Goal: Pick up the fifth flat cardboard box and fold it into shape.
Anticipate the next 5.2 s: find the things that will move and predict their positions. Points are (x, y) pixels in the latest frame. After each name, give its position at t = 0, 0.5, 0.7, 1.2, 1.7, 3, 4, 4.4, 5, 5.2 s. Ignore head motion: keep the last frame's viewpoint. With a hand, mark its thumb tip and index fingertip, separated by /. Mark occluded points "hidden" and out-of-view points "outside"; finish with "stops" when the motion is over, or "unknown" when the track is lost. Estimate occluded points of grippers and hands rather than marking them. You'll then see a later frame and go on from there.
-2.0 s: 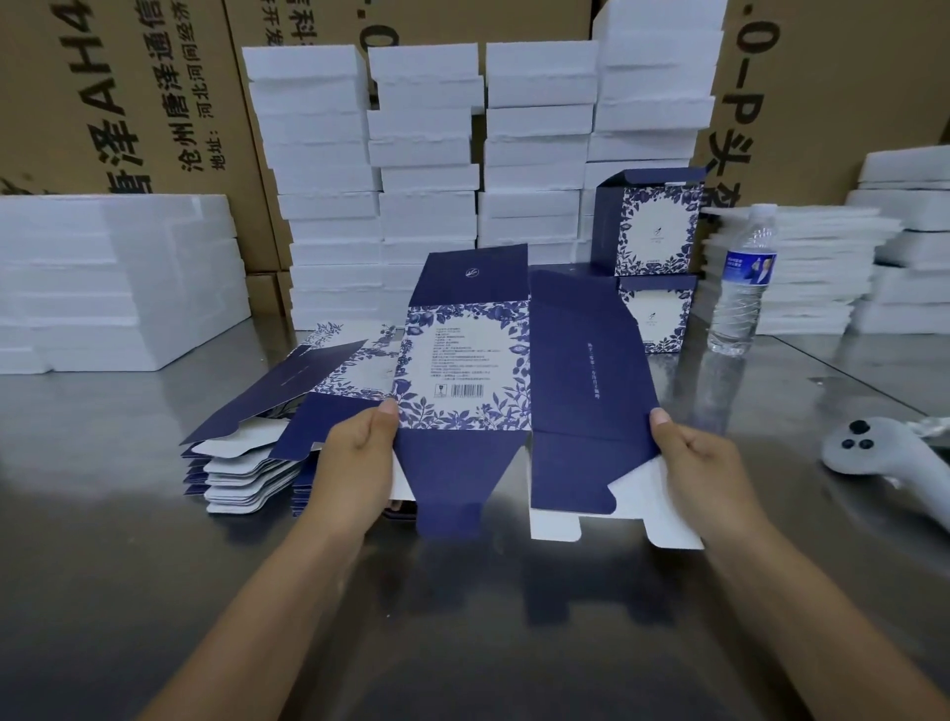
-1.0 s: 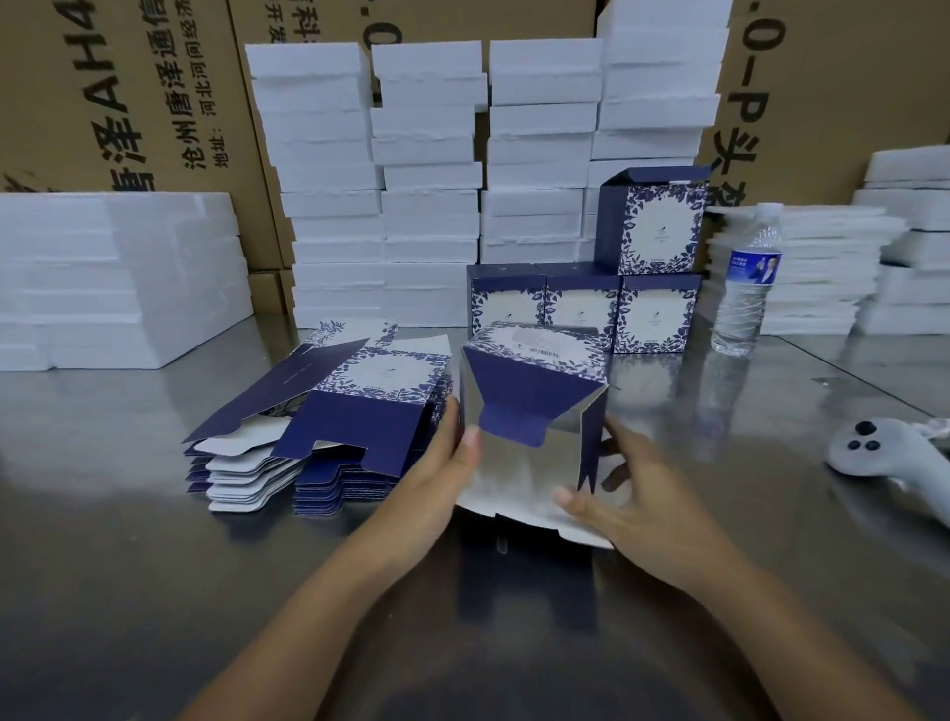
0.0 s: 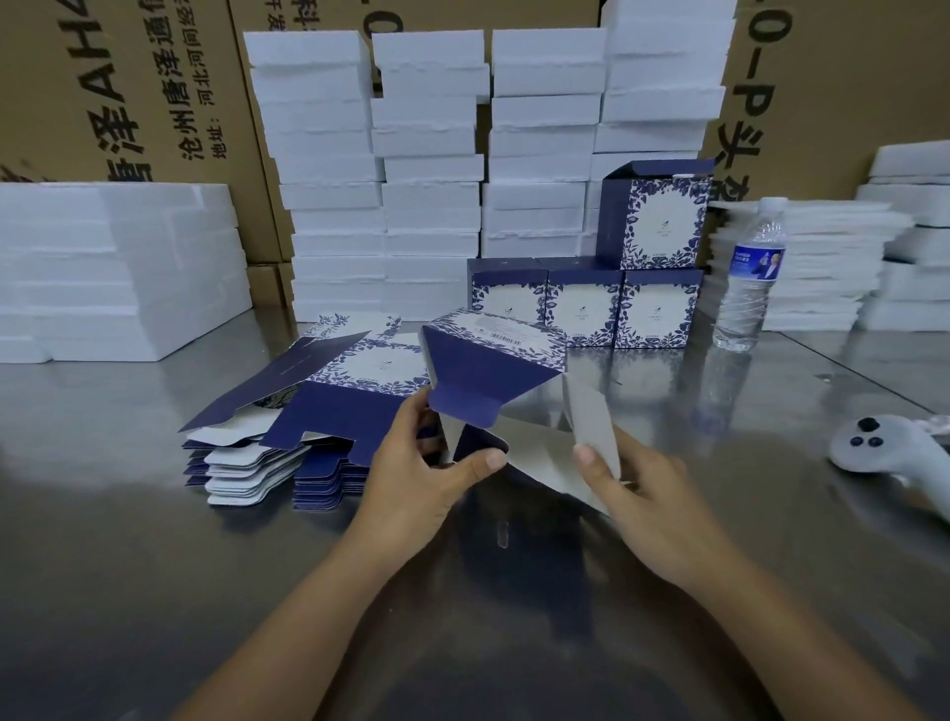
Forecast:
navy floral cardboard box: (512, 401) (534, 415) (530, 412) (522, 391) (529, 391) (570, 369) (542, 378) (532, 393) (505, 415) (512, 417)
left hand: (505, 456)/(451, 383) (473, 423)/(469, 421) (463, 415)/(453, 466) (459, 403)/(464, 450) (495, 436)/(462, 414) (517, 442)/(490, 423) (487, 450)/(476, 434) (490, 442)/(480, 445) (515, 433)/(431, 326) (501, 412)/(468, 343)
right hand: (584, 446)/(559, 440) (585, 431)/(571, 435) (568, 448)/(593, 413) (588, 416)/(559, 471) (602, 426)/(587, 476) (536, 445)/(543, 505) (563, 434)/(576, 481) (597, 423)/(611, 484) (522, 516)/(580, 361) (585, 446)/(586, 364)

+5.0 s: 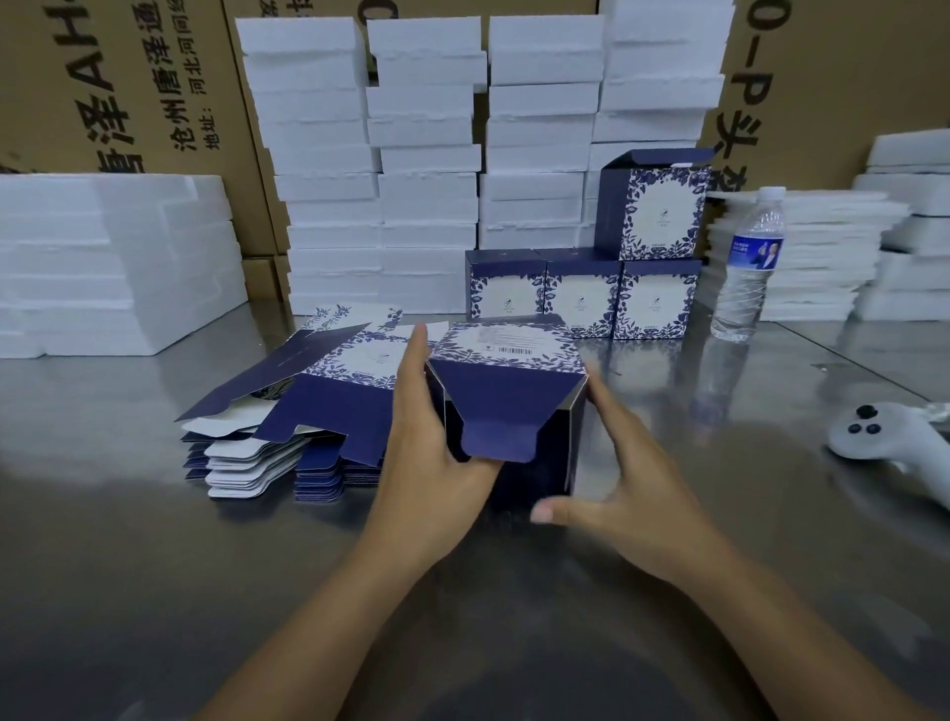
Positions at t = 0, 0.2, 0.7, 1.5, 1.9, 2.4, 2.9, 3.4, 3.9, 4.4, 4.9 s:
navy floral cardboard box: (508, 404) (515, 406) (537, 415) (533, 411) (527, 411) (525, 409) (522, 408) (512, 405) (499, 399) (534, 413) (571, 420)
left hand: (519, 422)/(433, 315) (505, 400)/(470, 332) (527, 417)/(507, 381) (526, 415)/(508, 382) (515, 416)/(501, 381) (502, 407)/(487, 375) (497, 403)/(477, 369) (472, 379)/(458, 361) (427, 353)/(433, 359) (503, 396)/(486, 368) (526, 444)/(510, 393)
right hand: (526, 505)/(582, 350) (590, 433)/(589, 353) (597, 417)/(607, 444) (597, 434)/(604, 447) (579, 435)/(600, 465) (566, 459)/(603, 492) (565, 469)/(608, 515) (561, 475)/(604, 512) (563, 455)/(599, 505) (551, 433)/(582, 346) (612, 382)/(620, 379)

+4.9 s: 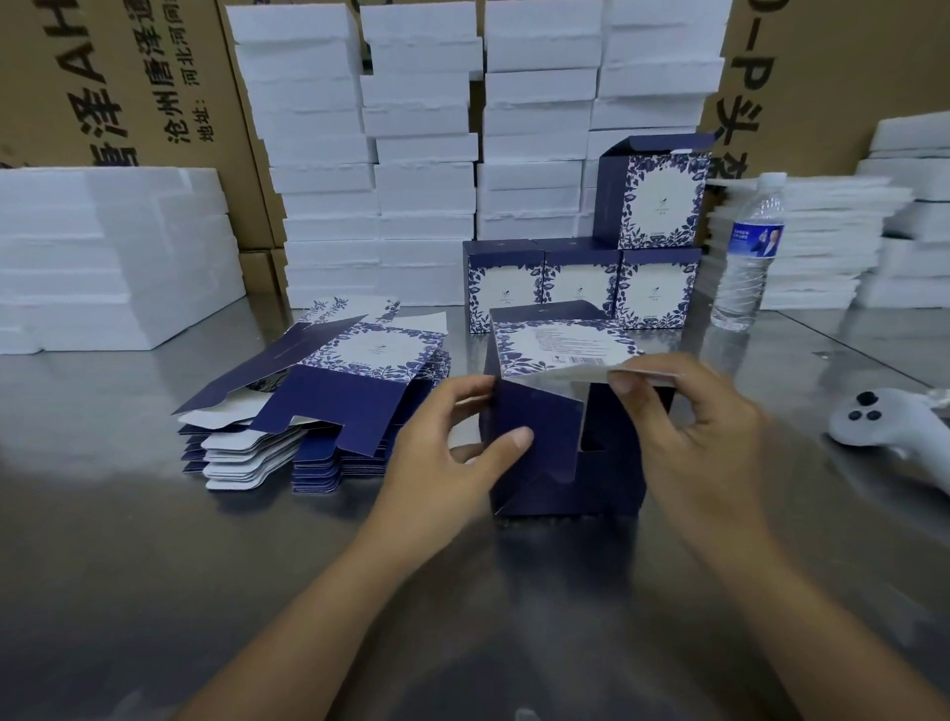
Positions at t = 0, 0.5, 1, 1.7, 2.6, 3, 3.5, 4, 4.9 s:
navy floral cardboard box: (567, 407) (544, 418) (547, 414) (553, 407) (553, 405) (556, 405) (541, 394) (546, 389) (540, 419)
left hand: (522, 433)/(507, 381) (485, 395)/(478, 412) (491, 412)/(473, 438) (494, 443)/(481, 457) (490, 479)/(478, 481) (486, 482)/(483, 481) (464, 365)/(474, 331) (523, 423)/(530, 377) (516, 407)/(524, 388)
right hand: (608, 369)/(616, 365) (606, 373)/(566, 371) (605, 372)/(568, 370) (608, 369)/(576, 368) (609, 369)/(576, 366) (616, 367)/(582, 367) (608, 426)/(555, 383) (553, 414)/(547, 378) (538, 399)/(534, 386)

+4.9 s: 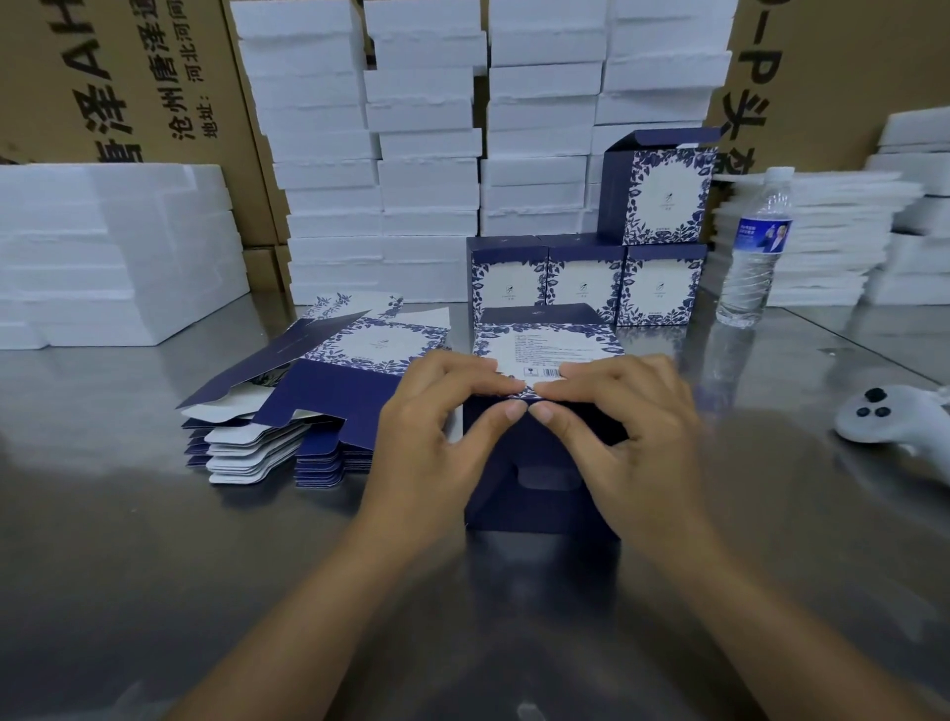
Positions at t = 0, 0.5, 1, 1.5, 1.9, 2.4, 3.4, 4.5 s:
left hand: (518, 401)/(527, 382) (511, 401)/(520, 389) (502, 395)/(505, 384) (500, 395)/(505, 388) (497, 397)/(506, 386) (489, 390)/(503, 385) (479, 382)/(498, 377) (528, 413)/(481, 313)
right hand: (541, 392)/(537, 380) (535, 396)/(536, 380) (558, 396)/(554, 385) (571, 392)/(580, 387) (594, 392)/(590, 375) (592, 396)/(594, 371) (625, 374)/(595, 375) (559, 429)/(619, 357)

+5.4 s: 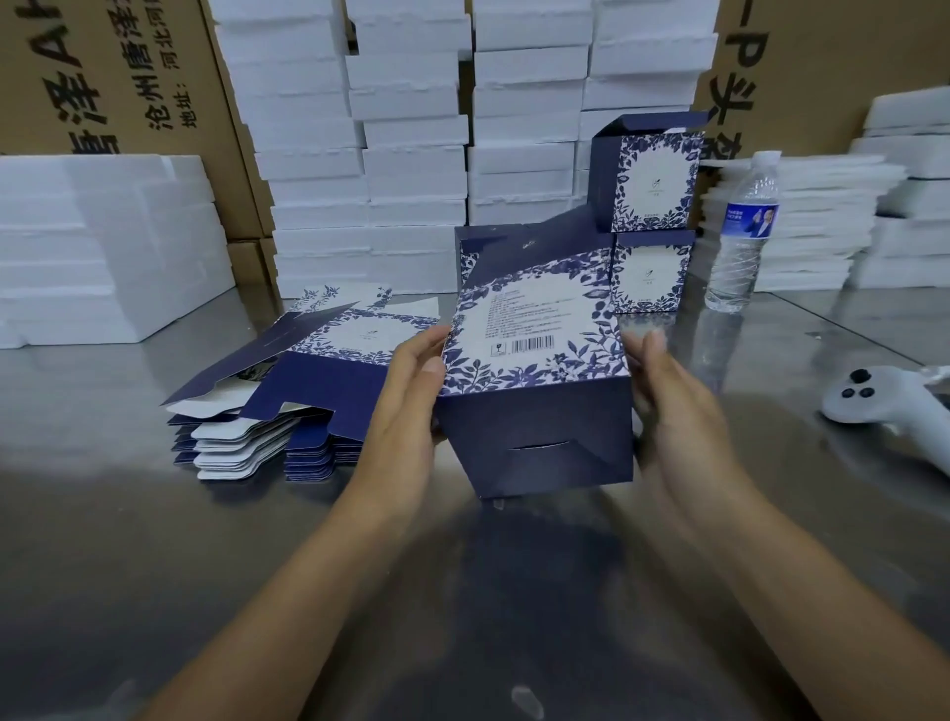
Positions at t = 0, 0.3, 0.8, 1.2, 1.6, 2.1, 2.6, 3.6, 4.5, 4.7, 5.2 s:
navy floral cardboard box: (537, 372) (541, 371) (557, 365) (561, 392) (558, 408) (542, 376) (582, 369) (543, 363) (539, 407) (541, 407) (520, 419)
left hand: (434, 356)/(462, 324) (441, 360)/(458, 315) (472, 358)/(496, 342) (472, 380)/(481, 364) (529, 363)/(472, 294) (452, 352)/(432, 267) (504, 368)/(478, 285) (506, 349)/(434, 254) (535, 380)/(511, 266) (525, 361)/(495, 275) (506, 336)/(534, 271)
right hand: (632, 336)/(593, 332) (622, 352)/(607, 351) (539, 422)/(677, 280) (578, 379)/(613, 334) (524, 413)/(528, 374) (489, 426)/(473, 423) (493, 408)/(511, 419) (562, 393)/(484, 390) (618, 365)/(586, 369) (625, 328)/(640, 269) (543, 364)/(554, 333)

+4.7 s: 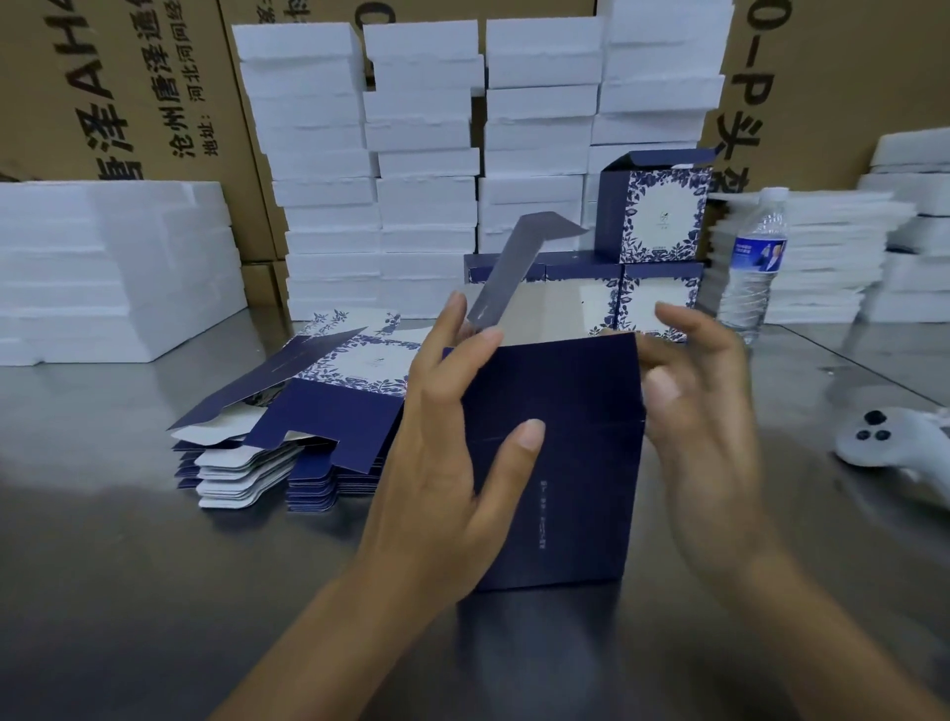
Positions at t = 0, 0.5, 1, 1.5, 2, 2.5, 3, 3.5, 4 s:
navy floral cardboard box: (546, 453) (525, 465) (528, 468) (544, 465) (570, 450) (554, 450) (547, 454) (537, 453) (555, 470)
left hand: (531, 406)/(501, 319) (512, 381)/(541, 316) (410, 335)/(427, 275) (490, 397)/(498, 377) (529, 421)/(528, 441) (501, 406)/(497, 433) (510, 392)/(511, 424) (492, 396)/(503, 426) (468, 385)/(475, 371)
right hand: (632, 374)/(647, 314) (549, 408)/(561, 378) (553, 426)/(601, 351) (572, 410)/(562, 377) (555, 420)/(556, 425) (582, 409)/(587, 434) (592, 412)/(591, 434) (618, 408)/(599, 427) (584, 433)/(556, 427)

